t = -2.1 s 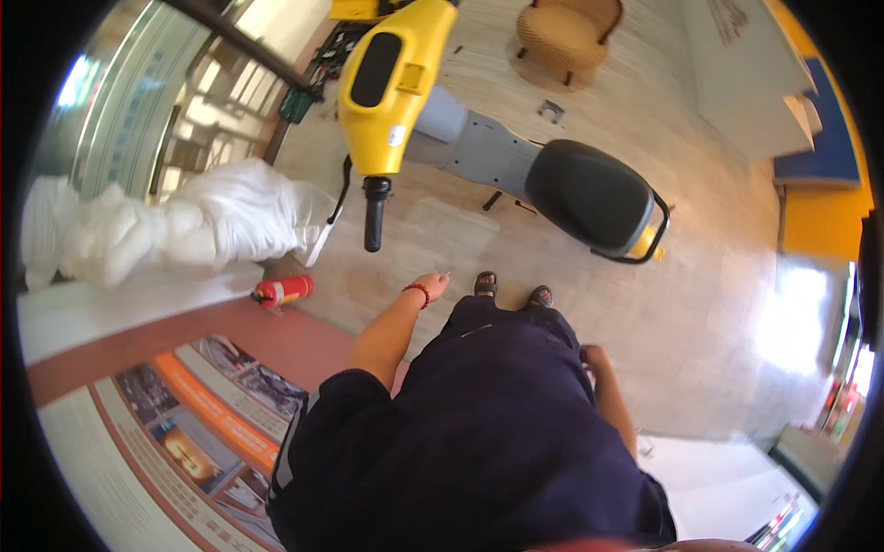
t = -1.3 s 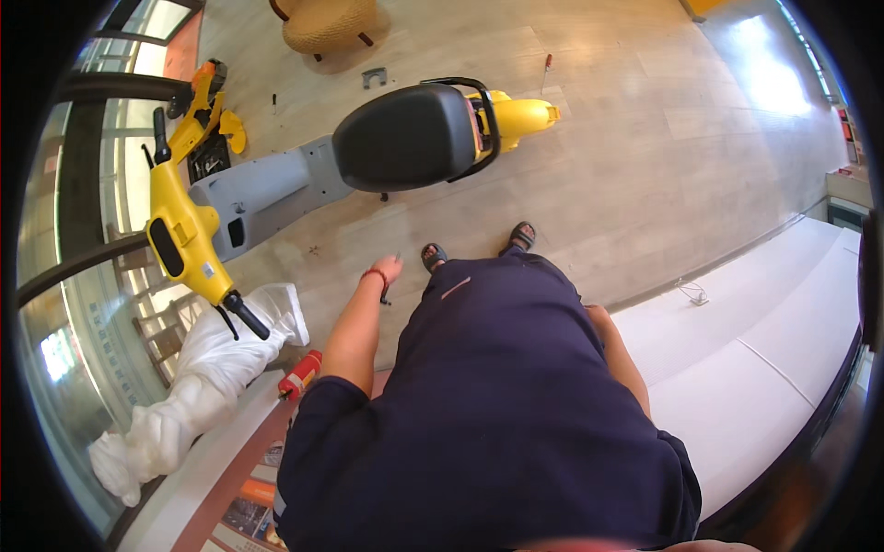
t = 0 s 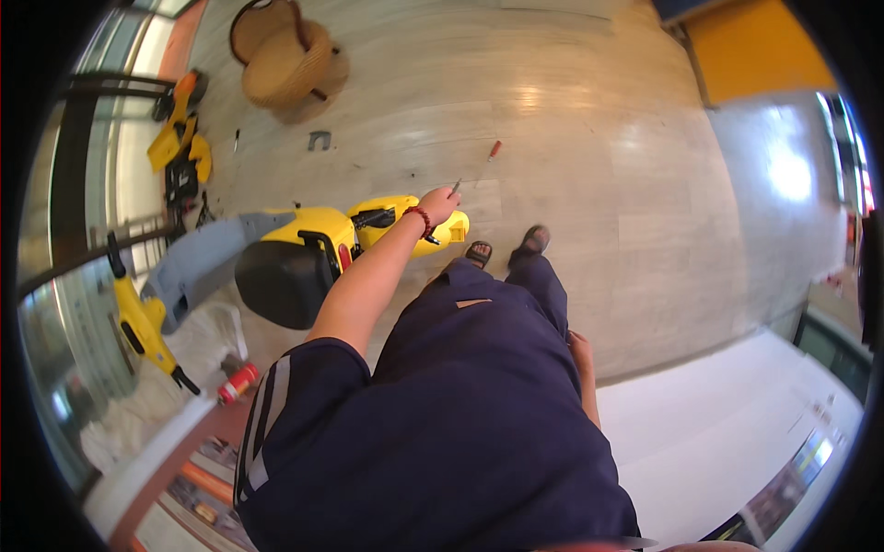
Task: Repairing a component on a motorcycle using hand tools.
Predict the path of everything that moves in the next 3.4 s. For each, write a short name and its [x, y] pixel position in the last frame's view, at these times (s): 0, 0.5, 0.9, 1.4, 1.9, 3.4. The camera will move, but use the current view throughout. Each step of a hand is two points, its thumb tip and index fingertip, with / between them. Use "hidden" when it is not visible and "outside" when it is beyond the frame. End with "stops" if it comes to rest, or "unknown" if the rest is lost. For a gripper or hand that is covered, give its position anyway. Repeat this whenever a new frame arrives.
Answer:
black-handled screwdriver: [453, 190] [426, 294] [469, 220] [374, 109] [397, 153] [340, 95]
left hand: [456, 197]/[451, 204] [434, 300]/[430, 304] [475, 210]/[475, 223] [381, 102]/[386, 114] [405, 144]/[412, 153] [336, 86]/[349, 92]
right hand: [568, 332]/[563, 328] [636, 206]/[633, 209] [599, 67]/[595, 71] [527, 17]/[531, 25] unknown

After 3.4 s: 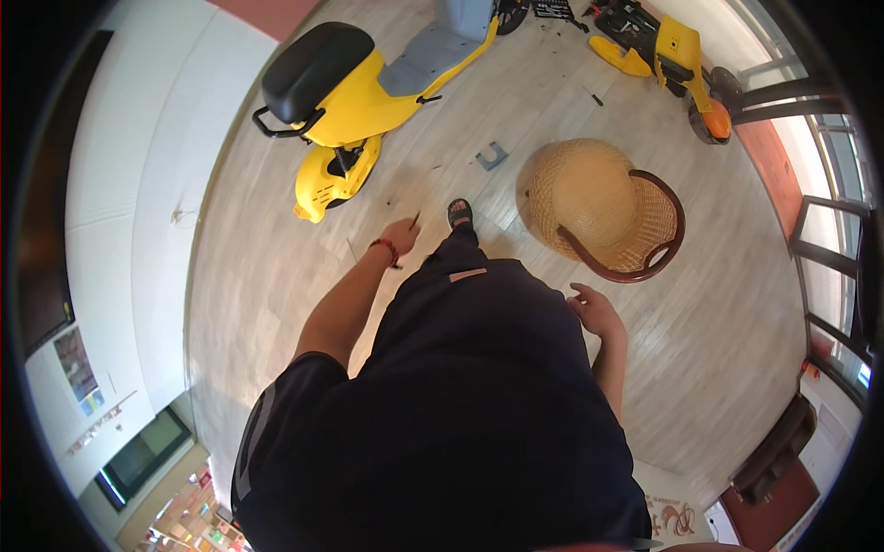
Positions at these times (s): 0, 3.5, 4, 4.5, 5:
black-handled screwdriver: [413, 224] [599, 284] [599, 275] [602, 271] [577, 228]
right hand: [570, 299]/[574, 286] [590, 288]/[592, 294] [589, 280]/[590, 284] [589, 279]/[590, 284] [566, 236]/[564, 238]

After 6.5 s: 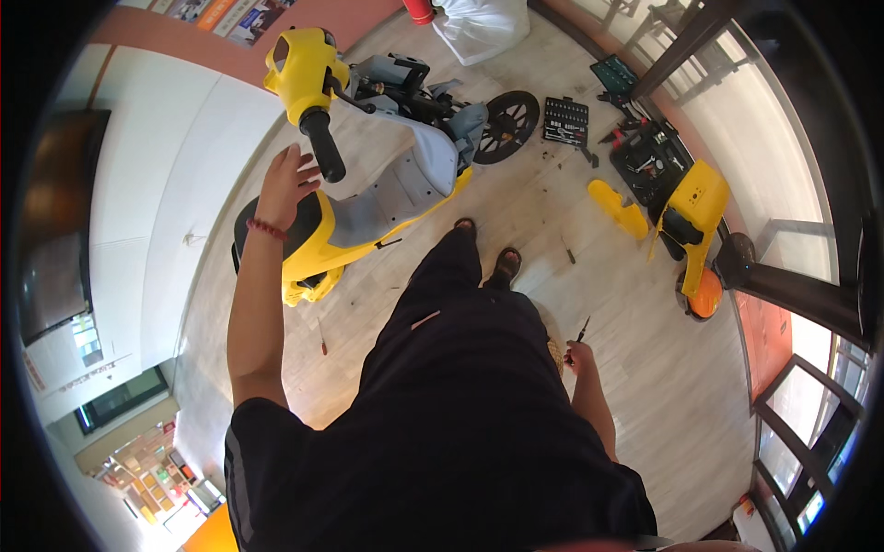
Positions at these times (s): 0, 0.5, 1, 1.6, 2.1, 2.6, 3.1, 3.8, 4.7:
black-handled screwdriver: [580, 335] [591, 333] [583, 304] [606, 285] [616, 304] [624, 300] [623, 305] [627, 309] [619, 301]
left hand: [294, 145]/[306, 150] [325, 135]/[330, 135] [322, 143]/[331, 138] [322, 141]/[331, 138] [314, 136]/[328, 135] [368, 196]/[386, 196] [405, 304]/[409, 311] [434, 309]/[434, 309] [443, 357]/[444, 358]
right hand: [567, 341]/[567, 345] [577, 338]/[576, 343] [569, 307]/[568, 313] [592, 293]/[590, 300] [603, 314]/[603, 318] [610, 307]/[613, 311] [608, 314]/[611, 319] stops

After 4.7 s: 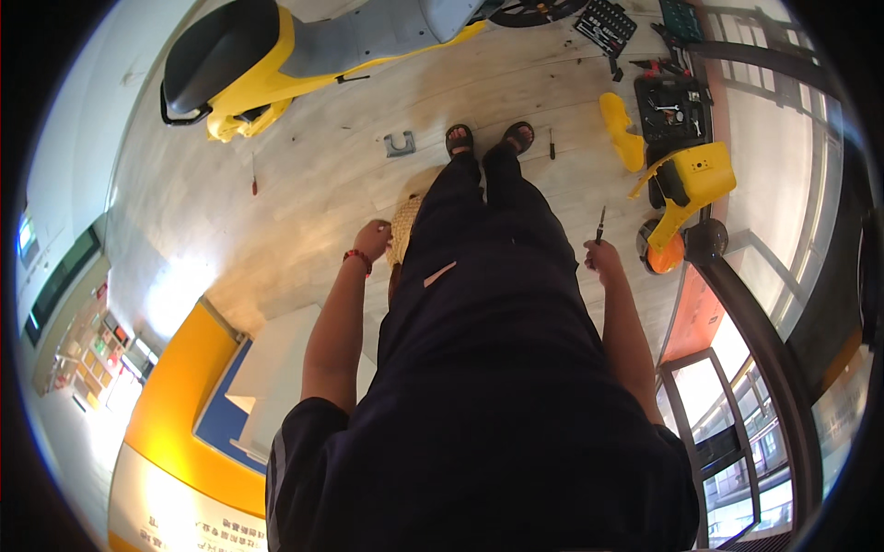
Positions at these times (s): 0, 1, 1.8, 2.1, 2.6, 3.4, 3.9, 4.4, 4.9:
black-handled screwdriver: [599, 232] [628, 204] [616, 196] [594, 234] [595, 247] [596, 253] [618, 230] [622, 218] [614, 234]
left hand: [389, 227]/[389, 227] [407, 224]/[408, 225] [397, 213]/[393, 208] [381, 194]/[375, 190] [436, 175]/[434, 167] [416, 202]/[414, 199] [417, 209]/[419, 218] [423, 204]/[425, 211] [425, 214]/[430, 220]
right hand: [585, 244]/[587, 249] [614, 213]/[615, 217] [603, 206]/[602, 214] [581, 241]/[578, 246] [579, 251]/[578, 255] [579, 264]/[579, 266] [602, 242]/[601, 245] [605, 236]/[607, 233] [600, 248]/[599, 249]

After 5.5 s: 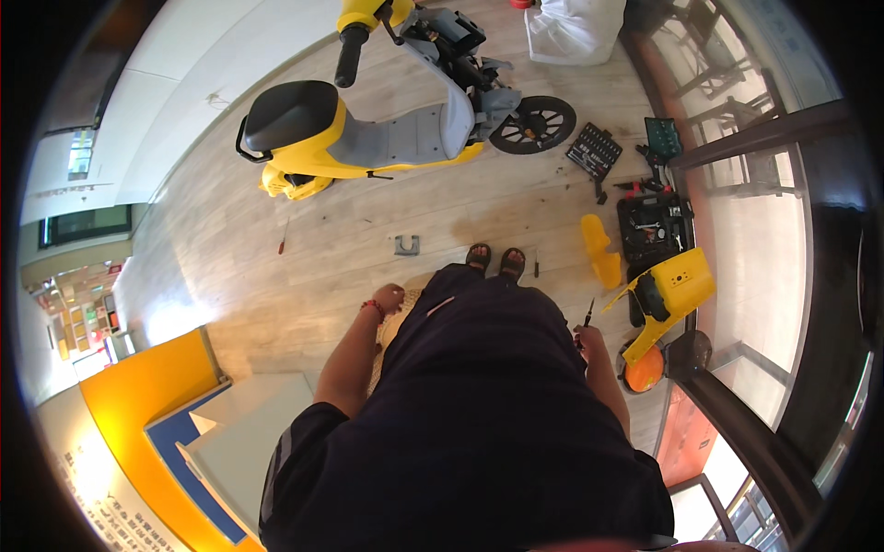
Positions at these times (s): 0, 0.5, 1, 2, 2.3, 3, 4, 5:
black-handled screwdriver: [587, 319] [594, 320] [579, 305] [575, 260] [580, 307] [577, 338] [589, 310] [527, 205]
yellow scooter handlebar: [370, 11] [370, 11] outside stops
left hand: [403, 296]/[404, 294] [322, 72]/[327, 78] [366, 49]/[362, 58] [356, 57]/[360, 59] [346, 48]/[352, 55] [393, 271]/[395, 263] [408, 205]/[408, 210] [479, 214]/[478, 212]
right hand: [574, 328]/[573, 330] [581, 332]/[583, 336] [564, 315]/[565, 317] [562, 270]/[561, 275] [566, 314]/[567, 318] [563, 345]/[564, 349] [574, 313]/[572, 319] [528, 209]/[531, 209]

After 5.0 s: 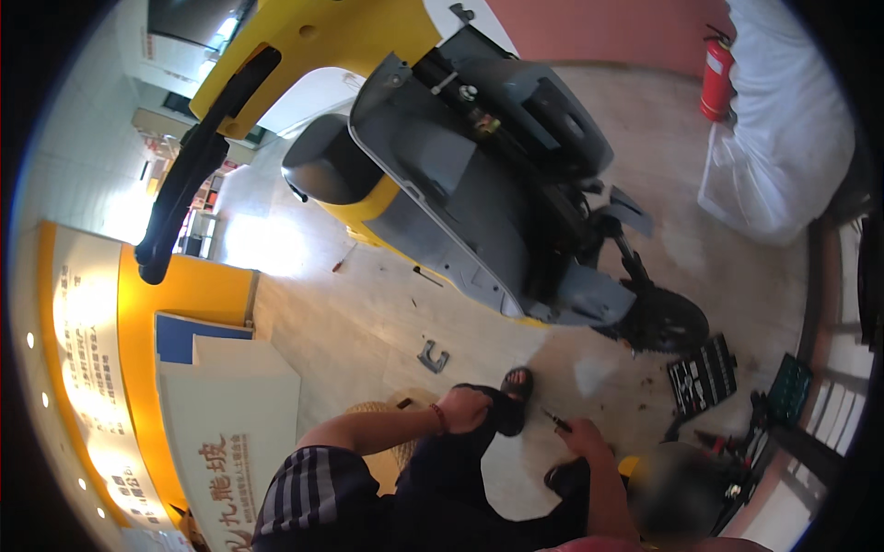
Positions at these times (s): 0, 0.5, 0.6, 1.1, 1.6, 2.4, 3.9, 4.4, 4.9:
black-handled screwdriver: [561, 424] [565, 397] [566, 397] [575, 397] [579, 397] [576, 398] [681, 393] [679, 382] [690, 388]
left hand: [482, 412]/[486, 406] [482, 412]/[487, 403] [485, 415]/[490, 405] [492, 418]/[497, 412] [491, 428]/[496, 420] [485, 430]/[489, 421] [620, 389]/[625, 388] [652, 361]/[657, 358] [660, 358]/[663, 355]
right hand: [556, 432]/[563, 430] [559, 408]/[565, 407] [560, 409]/[565, 407] [571, 406]/[575, 404] [588, 402]/[586, 399] [580, 403]/[586, 401] [673, 390]/[675, 389] [679, 387]/[686, 384] [687, 390]/[692, 390]

